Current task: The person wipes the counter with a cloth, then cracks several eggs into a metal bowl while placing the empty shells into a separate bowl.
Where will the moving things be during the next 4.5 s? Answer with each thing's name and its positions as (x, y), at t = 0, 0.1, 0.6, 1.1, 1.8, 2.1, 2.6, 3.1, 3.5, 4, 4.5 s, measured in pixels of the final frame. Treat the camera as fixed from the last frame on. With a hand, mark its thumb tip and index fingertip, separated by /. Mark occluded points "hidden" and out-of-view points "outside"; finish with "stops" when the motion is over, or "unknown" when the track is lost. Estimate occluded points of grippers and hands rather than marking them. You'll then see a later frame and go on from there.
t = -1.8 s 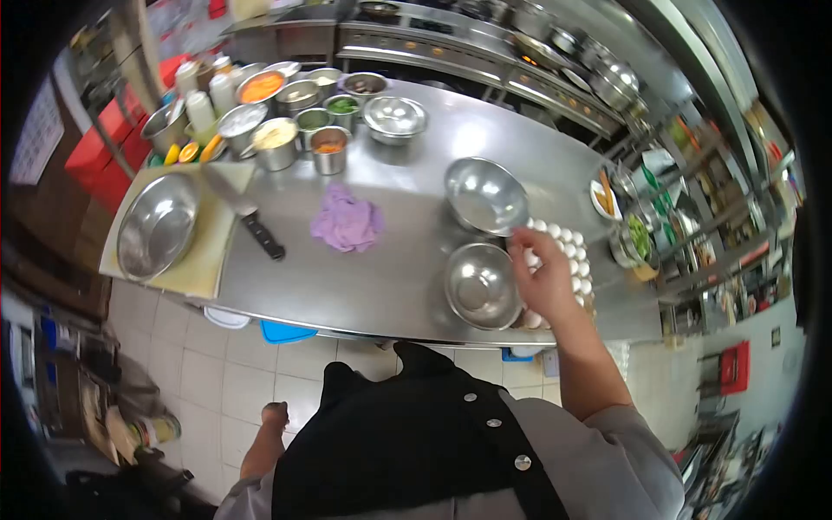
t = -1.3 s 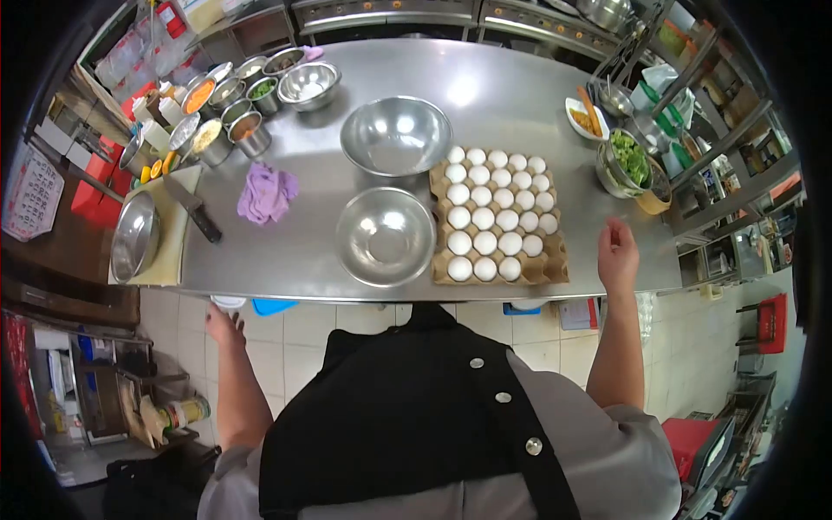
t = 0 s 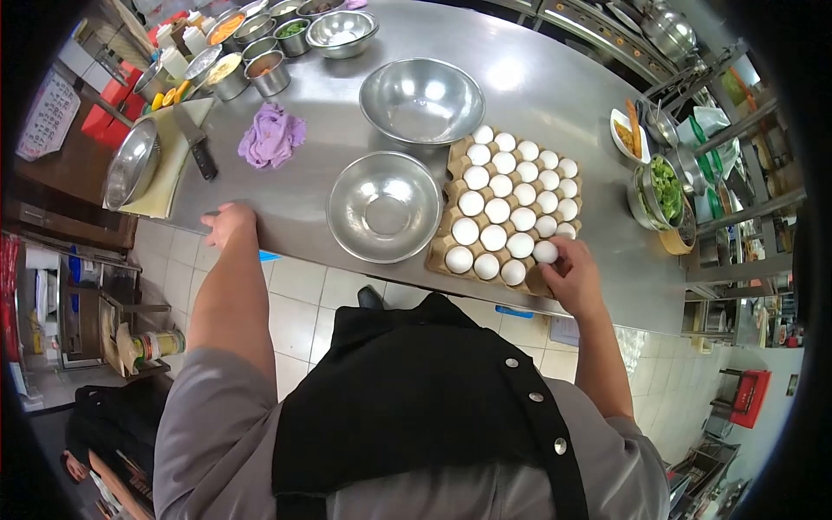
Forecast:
white egg: (546, 252) (564, 250) (611, 308) (609, 318) (496, 186) (403, 193) (400, 192) (398, 193) (396, 190) (413, 138) (419, 123)
left hand: (221, 209)/(200, 221) (220, 209)/(202, 221) (226, 204)/(200, 220) (234, 201)/(218, 204) (220, 209)/(199, 222) stops
right hand: (547, 266)/(554, 243) (557, 264)/(569, 244) (610, 312)/(625, 297) (605, 321)/(627, 309) (457, 207)/(459, 174) (382, 209)/(378, 187) (380, 211)/(379, 189) (372, 210)/(377, 191) (368, 208)/(377, 184) (379, 164)/(378, 125) (533, 201)/(531, 194)

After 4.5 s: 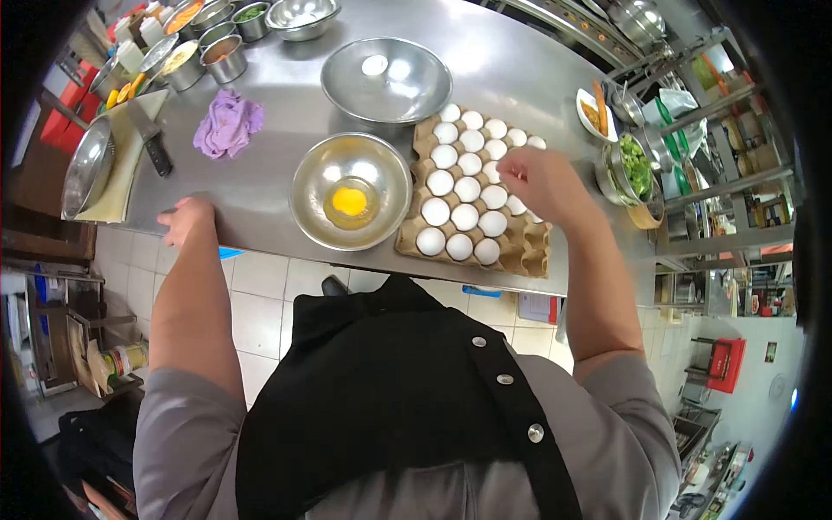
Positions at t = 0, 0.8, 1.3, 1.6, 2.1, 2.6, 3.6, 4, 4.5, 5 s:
white egg: (493, 224) (540, 227) (591, 297) (591, 292) (410, 174) (360, 187) (418, 28) (393, 82) stops
white egg: (467, 188) (467, 188) (467, 188) (467, 188) (467, 188) (467, 188) (467, 188) (467, 188) (476, 185) (599, 280)
left hand: (179, 205)/(158, 222) (180, 202)/(160, 215) (186, 197)/(164, 218) (201, 222)/(192, 216) (178, 207)/(156, 223) (179, 208)/(159, 225) (179, 204)/(157, 221) (180, 205)/(157, 222) (178, 205)/(157, 221) (180, 200)/(164, 214)
right hand: (507, 178)/(504, 171) (555, 237)/(552, 221) (587, 295)/(604, 284) (581, 288)/(595, 279) (385, 193)/(385, 157) (341, 205)/(342, 181) (375, 40)/outside (474, 196)/(475, 184) (480, 191)/(489, 178) (593, 281)/(608, 268)

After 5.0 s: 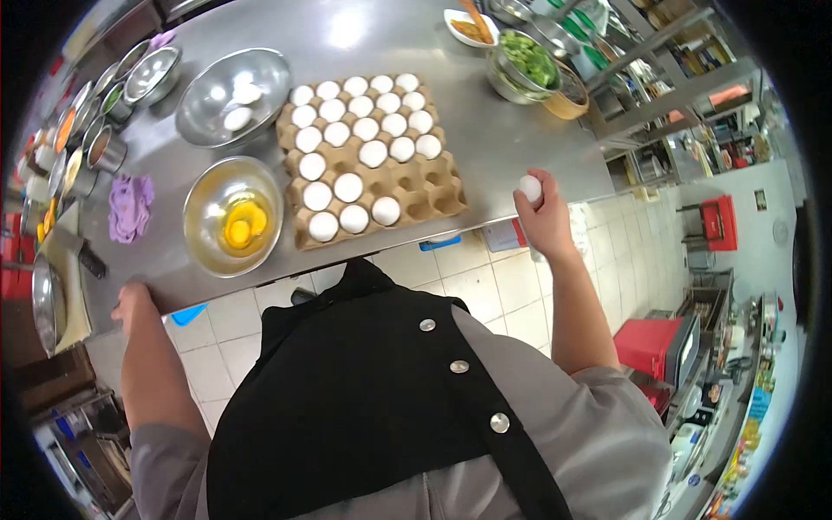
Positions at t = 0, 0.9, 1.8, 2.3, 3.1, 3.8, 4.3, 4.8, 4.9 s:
white egg: (529, 188) (247, 182) (238, 191) (237, 177) (191, 15) (206, 132) stops
right hand: (520, 192)/(534, 172) (232, 208)/(226, 184) (212, 217)/(222, 189) (201, 209)/(223, 175) (113, 81)/(134, 63) (230, 204)/(230, 205) (225, 202)/(222, 203) (235, 225)/(226, 217) (234, 226)/(225, 218)

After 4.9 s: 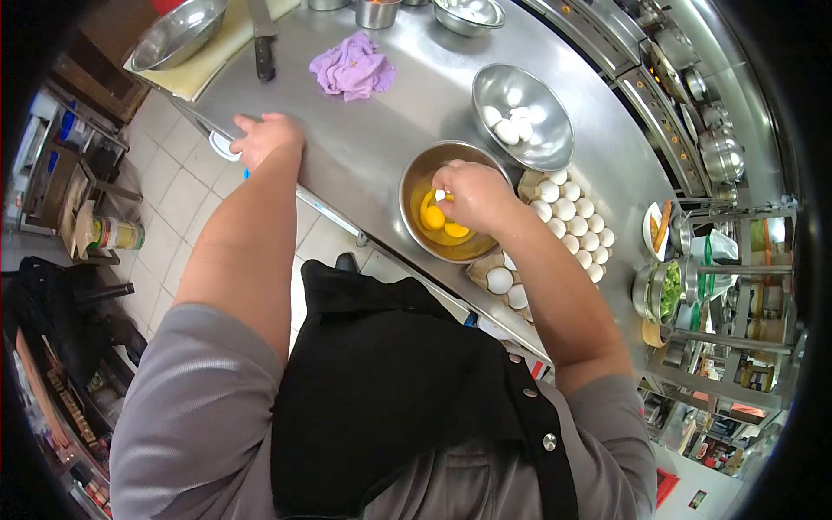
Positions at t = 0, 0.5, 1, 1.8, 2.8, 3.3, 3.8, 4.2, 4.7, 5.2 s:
small eggshell fragment: (441, 195) (600, 80) hidden hidden hidden hidden hidden hidden hidden hidden
right hand: (444, 204)/(442, 189) (581, 90)/(588, 61) (543, 134)/(543, 105) (478, 175)/(486, 135) (464, 186)/(474, 147) stops

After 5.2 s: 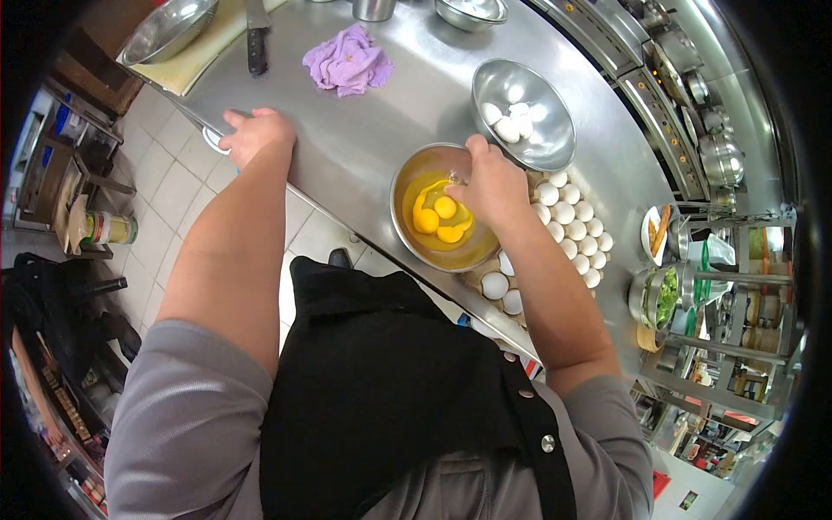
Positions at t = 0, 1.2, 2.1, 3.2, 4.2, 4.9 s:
right hand: (454, 189)/(473, 151) (480, 157)/(488, 159) (547, 128)/(537, 126) (454, 182)/(461, 168) (444, 183)/(438, 135) (442, 183)/(437, 137)

